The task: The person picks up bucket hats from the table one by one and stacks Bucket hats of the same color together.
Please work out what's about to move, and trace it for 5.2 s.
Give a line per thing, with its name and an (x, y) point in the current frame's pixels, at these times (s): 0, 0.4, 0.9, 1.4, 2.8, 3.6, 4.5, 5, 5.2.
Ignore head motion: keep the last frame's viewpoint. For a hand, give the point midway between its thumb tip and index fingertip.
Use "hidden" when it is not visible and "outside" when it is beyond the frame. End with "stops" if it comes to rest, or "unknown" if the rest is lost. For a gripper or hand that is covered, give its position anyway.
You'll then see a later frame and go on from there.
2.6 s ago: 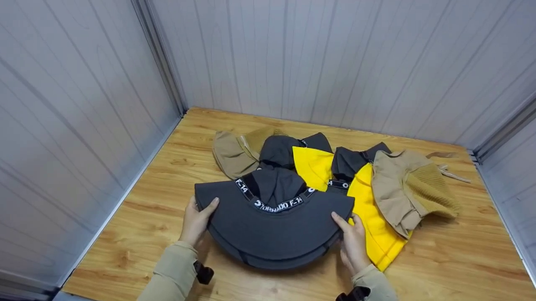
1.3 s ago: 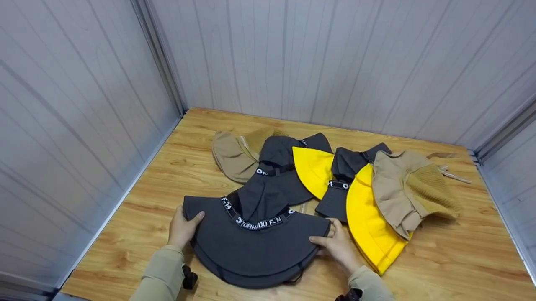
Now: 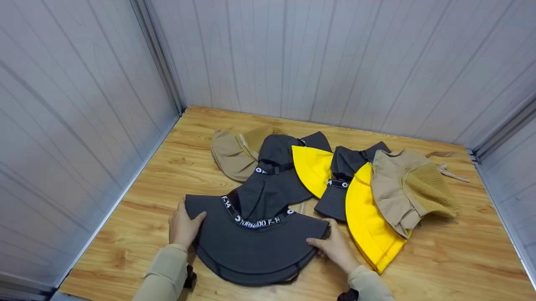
dark gray bucket hat with lettered band: (343, 177) (343, 177) (343, 177) (343, 177) (347, 176) (347, 175) (336, 178) (328, 178) (325, 181)
left hand: (190, 203) (194, 204) (195, 205) (195, 206) (303, 189) (335, 193) (307, 172) (293, 168) (286, 170)
right hand: (311, 229) (314, 226) (323, 219) (335, 215) (342, 210) (340, 208) (344, 208) (350, 206) (358, 205)

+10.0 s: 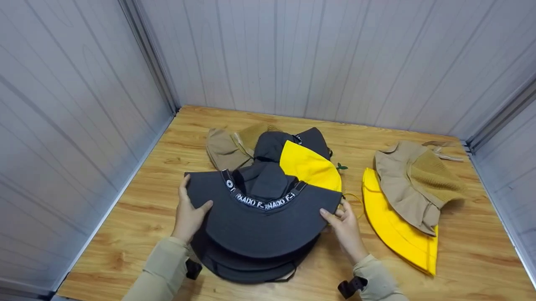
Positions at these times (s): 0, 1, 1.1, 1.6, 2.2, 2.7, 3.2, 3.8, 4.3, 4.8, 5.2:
dark gray bucket hat with lettered band: (261, 212) (252, 225) (252, 226) (251, 230) (251, 230) stops
yellow bucket hat with green sprout: (312, 169) (312, 169) (312, 169) (312, 169) (312, 169) (312, 169) (312, 169) (312, 169) (312, 183) (319, 172) (380, 167)
left hand: (196, 187) (190, 203) (190, 204) (191, 210) (191, 210) (209, 205) (240, 219) (242, 222) unknown
right hand: (324, 201) (310, 213) (309, 215) (310, 218) (309, 219) (303, 221) (294, 228) (296, 224) (337, 190) (342, 180) (387, 173)

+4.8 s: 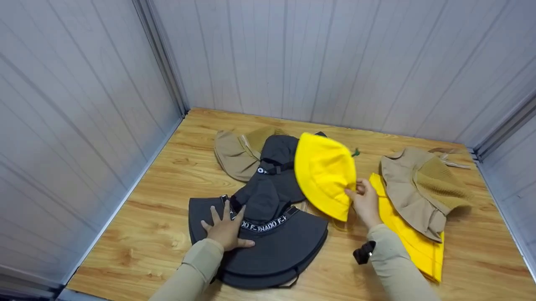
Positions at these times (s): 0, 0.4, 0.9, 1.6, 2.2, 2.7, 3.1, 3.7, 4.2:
dark gray bucket hat with lettered band: (281, 164) (281, 164) (281, 164) (281, 164) (281, 164) (295, 163) (299, 160) (301, 130) (300, 134)
yellow bucket hat with green sprout: (326, 174) (386, 171) (391, 178) stops
right hand: (347, 184) (393, 178) (407, 194) (353, 176) (337, 175) (321, 175) (319, 178) (331, 163) (335, 163)

